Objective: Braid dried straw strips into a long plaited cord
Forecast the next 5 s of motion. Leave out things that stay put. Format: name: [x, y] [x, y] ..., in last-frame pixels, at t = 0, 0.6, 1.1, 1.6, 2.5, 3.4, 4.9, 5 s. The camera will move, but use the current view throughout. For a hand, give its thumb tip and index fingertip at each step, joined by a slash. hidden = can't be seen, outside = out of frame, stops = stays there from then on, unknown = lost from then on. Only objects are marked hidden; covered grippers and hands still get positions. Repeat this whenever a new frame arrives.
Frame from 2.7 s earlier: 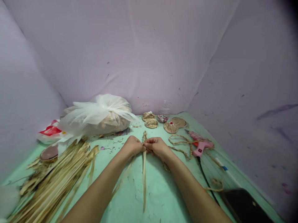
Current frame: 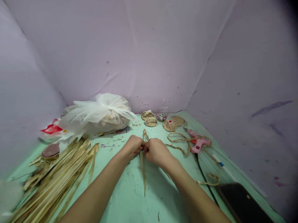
right hand: [148, 153]/[145, 154] [142, 145]/[140, 145] [144, 145]/[145, 147] [146, 146]/[147, 146] [146, 151]/[145, 150] [170, 144]/[166, 141] [146, 146]/[145, 145] [146, 146]/[145, 145]

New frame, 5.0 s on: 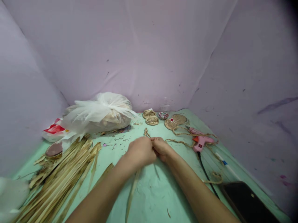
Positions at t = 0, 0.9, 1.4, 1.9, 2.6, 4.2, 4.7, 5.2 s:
dried straw strip: [103, 175] [103, 175] [103, 175] [103, 175] [103, 175] [103, 175] [97, 185] [150, 180]
left hand: [151, 151]/[150, 150] [145, 148]/[144, 148] [146, 148]/[143, 148] [143, 148]/[141, 149] [150, 155]/[150, 154] unknown
right hand: [148, 145]/[147, 144] [151, 147]/[149, 147] [151, 158]/[151, 160] [145, 147]/[145, 147] unknown

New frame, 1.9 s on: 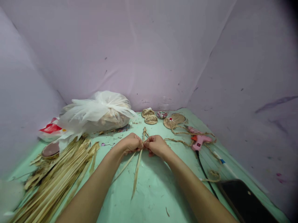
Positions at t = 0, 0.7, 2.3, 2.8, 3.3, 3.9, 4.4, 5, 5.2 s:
dried straw strip: [100, 182] [100, 182] [100, 182] [95, 186] [149, 179] [172, 174] [168, 179] [168, 179] [167, 181]
left hand: [142, 148]/[140, 148] [149, 154]/[149, 153] unknown

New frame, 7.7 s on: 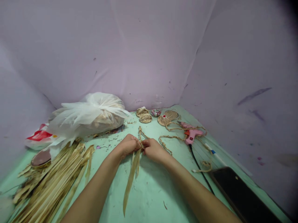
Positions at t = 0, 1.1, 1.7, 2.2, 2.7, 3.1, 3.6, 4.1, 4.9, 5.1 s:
left hand: [139, 148]/[138, 149] [152, 159]/[154, 158] [145, 147]/[145, 150] [141, 149]/[140, 151] [141, 150]/[140, 149] [142, 148]/[141, 149] [140, 149]/[137, 154] [155, 165]/[155, 166] [142, 147]/[140, 149] [144, 147]/[140, 149]
right hand: [144, 152]/[140, 153] [144, 147]/[142, 148] [144, 148]/[143, 150] [148, 146]/[146, 148] [144, 160]/[142, 159] [147, 144]/[144, 148] [144, 148]/[145, 149] [143, 148]/[145, 148] stops

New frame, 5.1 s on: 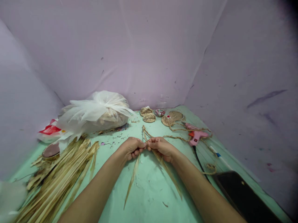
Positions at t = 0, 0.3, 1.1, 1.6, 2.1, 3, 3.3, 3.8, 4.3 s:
left hand: [147, 145]/[143, 148] [145, 149]/[143, 148] [144, 148]/[142, 147] [141, 150]/[140, 152] [146, 153]/[146, 154] [144, 153]/[143, 152] [143, 151]/[141, 150] [142, 152]/[142, 153] [141, 153]/[141, 154]

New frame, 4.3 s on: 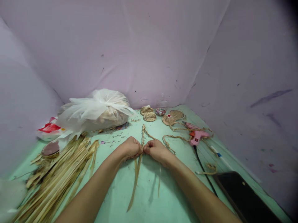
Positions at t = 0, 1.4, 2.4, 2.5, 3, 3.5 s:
left hand: [141, 153]/[141, 153] [145, 149]/[143, 153] [142, 152]/[143, 152] [142, 152]/[144, 152] [142, 153]/[142, 155] [153, 164]/[155, 162]
right hand: [145, 151]/[144, 152] [146, 149]/[145, 151] [149, 149]/[149, 153] [152, 141]/[151, 144] [145, 150]/[146, 150] [149, 151]/[147, 149]

